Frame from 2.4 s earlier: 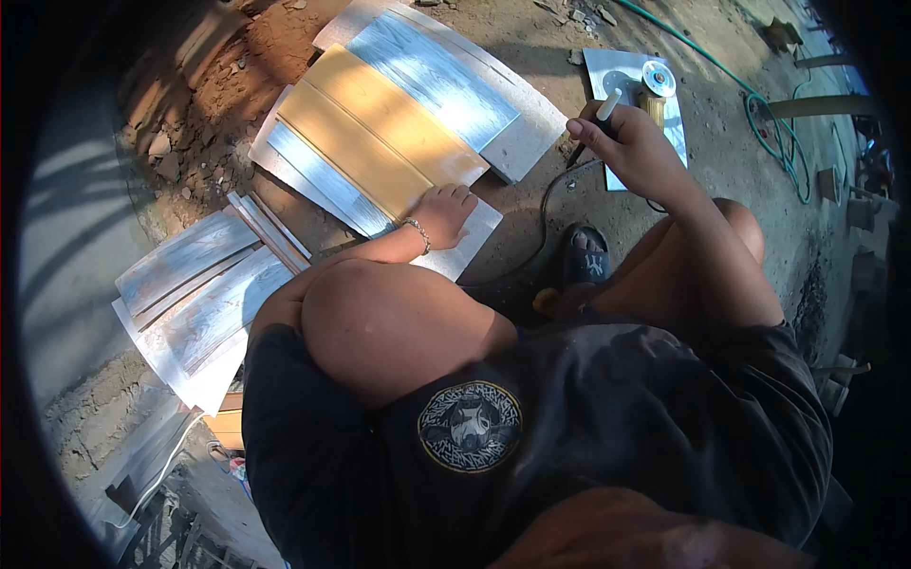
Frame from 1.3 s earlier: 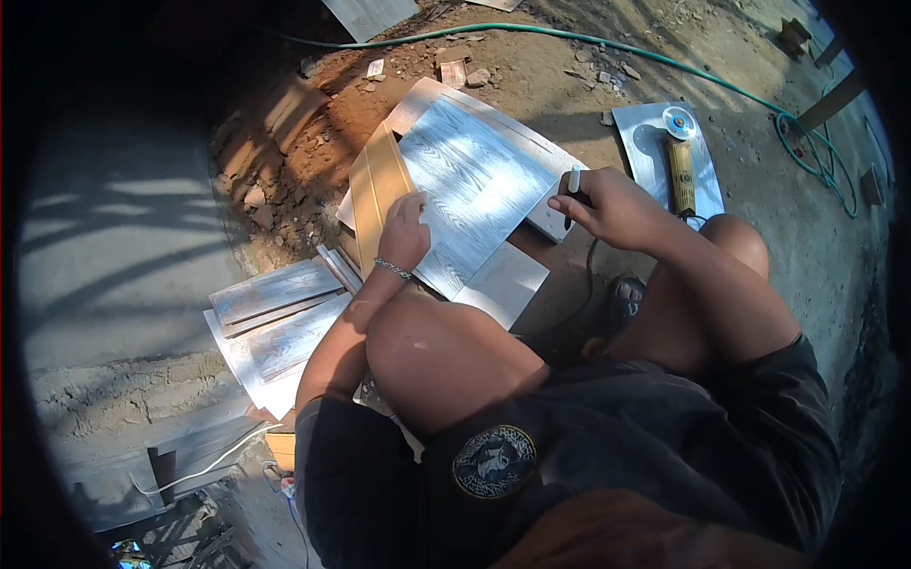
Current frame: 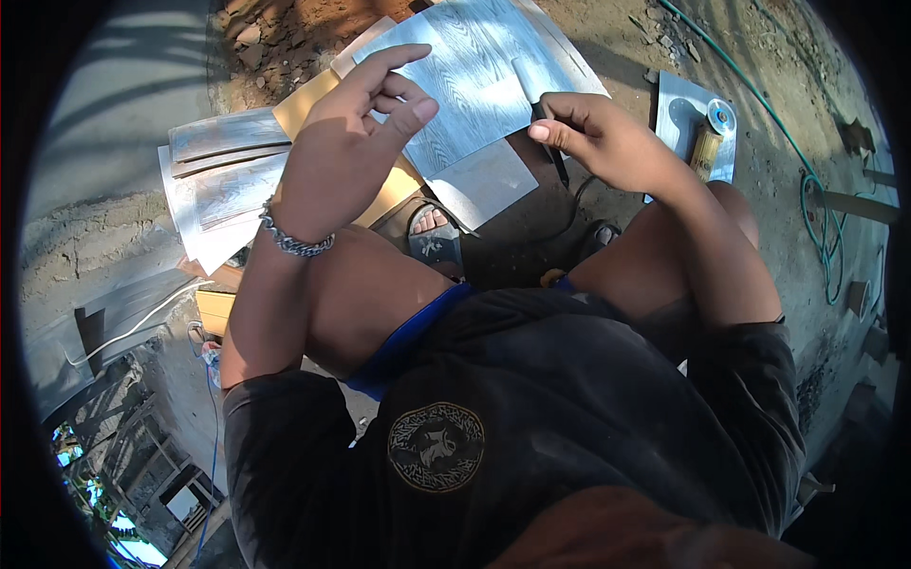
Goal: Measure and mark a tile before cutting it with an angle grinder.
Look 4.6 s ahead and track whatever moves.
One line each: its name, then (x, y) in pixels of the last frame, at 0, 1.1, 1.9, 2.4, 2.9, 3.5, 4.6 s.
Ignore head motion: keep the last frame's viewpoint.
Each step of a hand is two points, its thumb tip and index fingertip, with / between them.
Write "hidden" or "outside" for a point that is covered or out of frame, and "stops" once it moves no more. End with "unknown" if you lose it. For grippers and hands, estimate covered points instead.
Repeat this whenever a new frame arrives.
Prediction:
black marker with white cap: (552, 145) (567, 105) (789, 361) (806, 334) (820, 309) (813, 336) (760, 521)
grey wood-grain square tile: (458, 78) (458, 78) (458, 78) (458, 78) (460, 54) (440, 62) (441, 70)
left hand: (408, 109)/(401, 71) (486, 117)/(482, 105) (496, 234)/(486, 197) (466, 136)/(456, 118) (576, 122)/(581, 107) (558, 90)/(561, 86) (429, 284)/(442, 244)
right hand: (532, 127)/(558, 138) (571, 94)/(562, 101) (800, 356)/(734, 295) (837, 291)/(830, 278) (867, 247)/(859, 183) (857, 252)/(855, 205) (685, 148)/(718, 162)

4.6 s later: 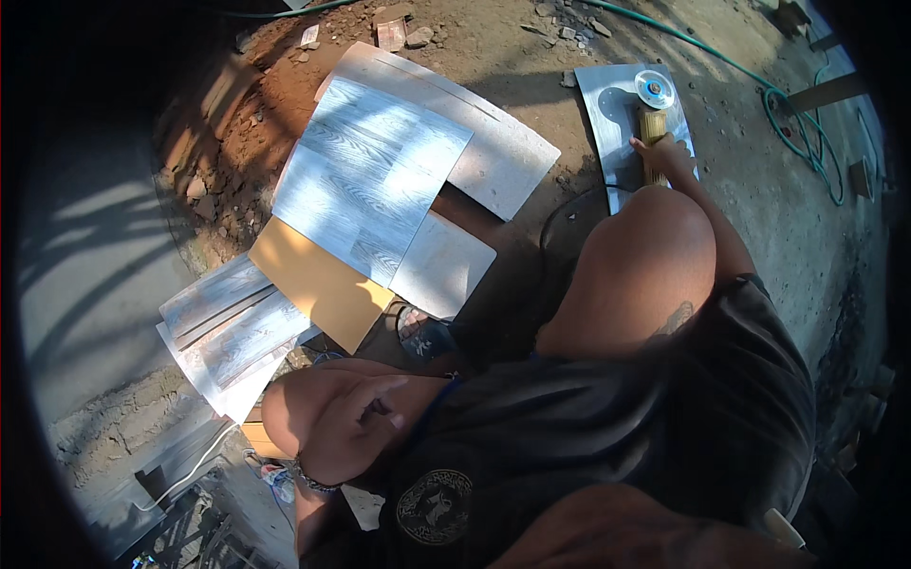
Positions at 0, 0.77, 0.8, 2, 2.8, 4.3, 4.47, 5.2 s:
grey wood-grain square tile: (370, 174) (370, 174) (370, 174) (370, 174) (370, 174) (320, 199) (305, 201) (324, 186)
yellow angle grinder: (652, 125) (648, 125) (646, 122) (642, 82) (637, 24) (361, 132) (367, 127) (309, 151)
left hand: (400, 420)/(400, 381) (448, 402)/(433, 352) (464, 392)/(450, 342) (299, 283)/(304, 281) (451, 277)/(435, 261) (409, 237)/(394, 230) (410, 224)/(393, 215) (362, 201)/(372, 215)
right hand: (631, 141)/(671, 136) (647, 160)/(670, 150) (646, 160)/(670, 151) (637, 120)/(642, 118) outside/(616, 9) (345, 155)/(366, 157) (360, 166)/(376, 155) (294, 171)/(305, 168)

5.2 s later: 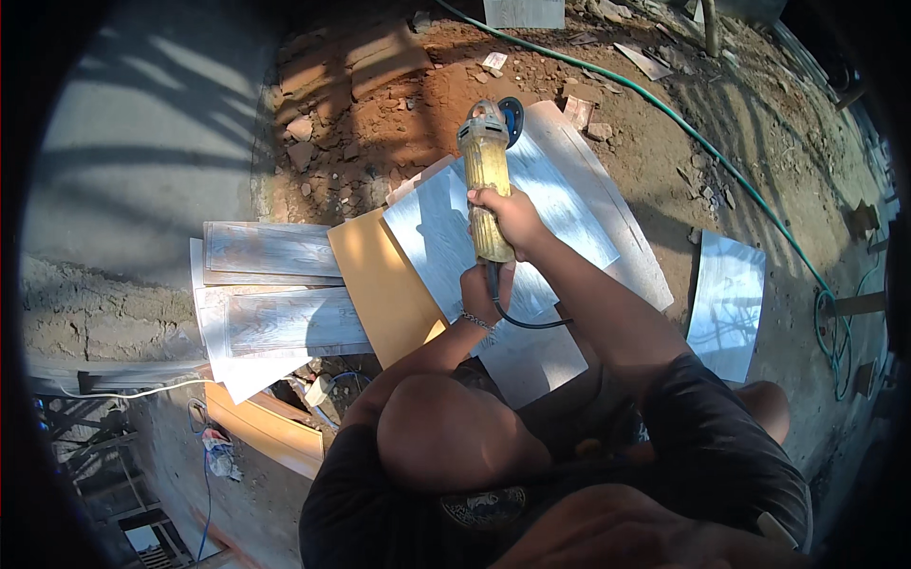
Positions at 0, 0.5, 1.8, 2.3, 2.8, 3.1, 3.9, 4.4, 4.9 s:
yellow angle grinder: (488, 182) (459, 180) (475, 182) stops
left hand: (511, 262)/(506, 278) (482, 246)/(489, 261) (470, 183)/(473, 179) stops
right hand: (472, 194)/(474, 196) (443, 196)/(450, 199) (472, 208)/(486, 194) stops

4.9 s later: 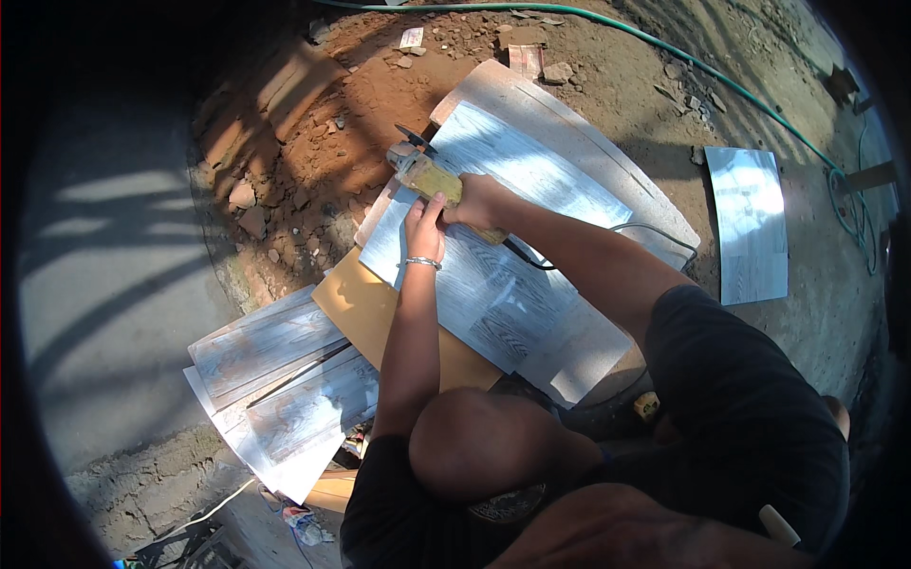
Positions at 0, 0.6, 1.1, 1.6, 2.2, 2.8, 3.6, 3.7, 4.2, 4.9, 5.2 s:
yellow angle grinder: (440, 185) (442, 186) (443, 189) (445, 188) (450, 192) (457, 197) (465, 203) (466, 204) (474, 210) (487, 218) (492, 223)
right hand: (445, 220)/(465, 193) (448, 221)/(465, 193) (446, 219)/(465, 193) (450, 219)/(467, 191) (456, 224)/(472, 197) (467, 229)/(483, 201) (473, 237)/(489, 210) (476, 239)/(490, 212) (486, 246)/(499, 219) (496, 255)/(508, 228) (500, 258)/(512, 231)

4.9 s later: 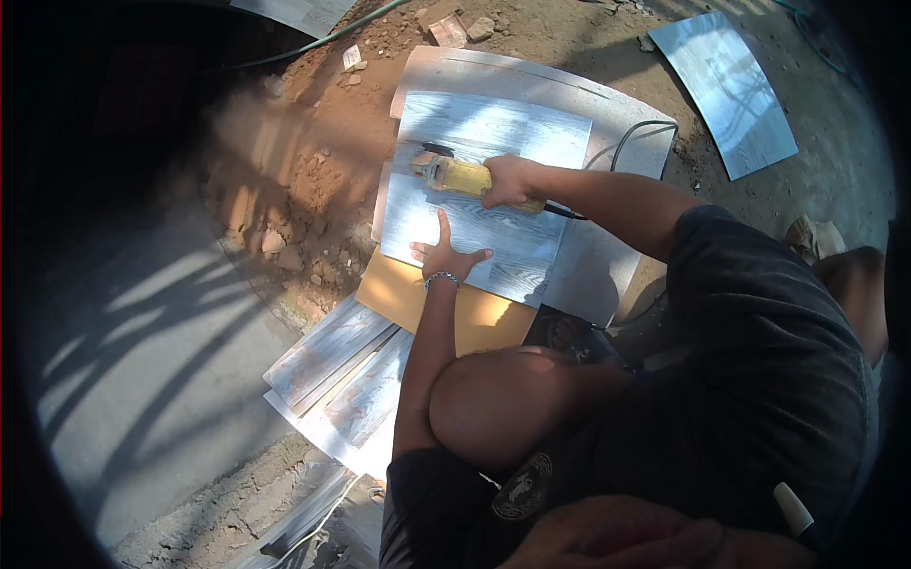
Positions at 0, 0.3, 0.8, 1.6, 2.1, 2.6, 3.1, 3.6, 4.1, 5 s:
yellow angle grinder: (468, 178) (474, 180) (482, 182) (498, 186) (506, 188) (515, 190) (522, 193) (531, 195) (538, 198) (552, 202)
right hand: (486, 206)/(493, 180) (491, 208)/(497, 181) (502, 210)/(505, 183) (518, 216)/(519, 188) (527, 218)/(528, 191) (536, 222)/(537, 195) (547, 224)/(545, 198) (552, 225)/(555, 198) (561, 229)/(562, 203) (577, 234)/(573, 209)

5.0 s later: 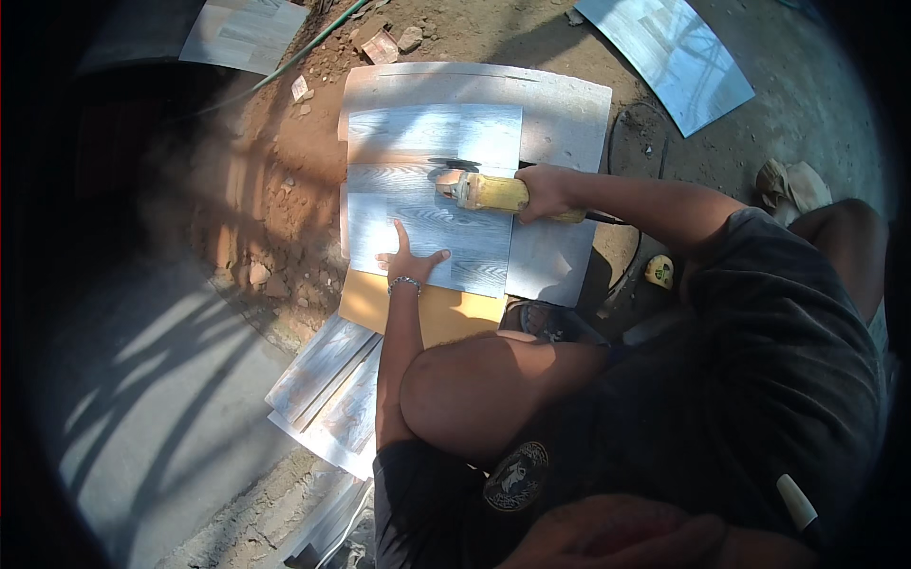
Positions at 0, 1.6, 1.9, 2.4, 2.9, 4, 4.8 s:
yellow angle grinder: (498, 193) (556, 201) (553, 195) (396, 183) (373, 180) stops
right hand: (527, 220)/(522, 196) (579, 230)/(578, 202) (581, 229)/(574, 199) (418, 203)/(415, 176) (393, 200)/(392, 178) (389, 201)/(390, 174) (395, 202)/(402, 173)

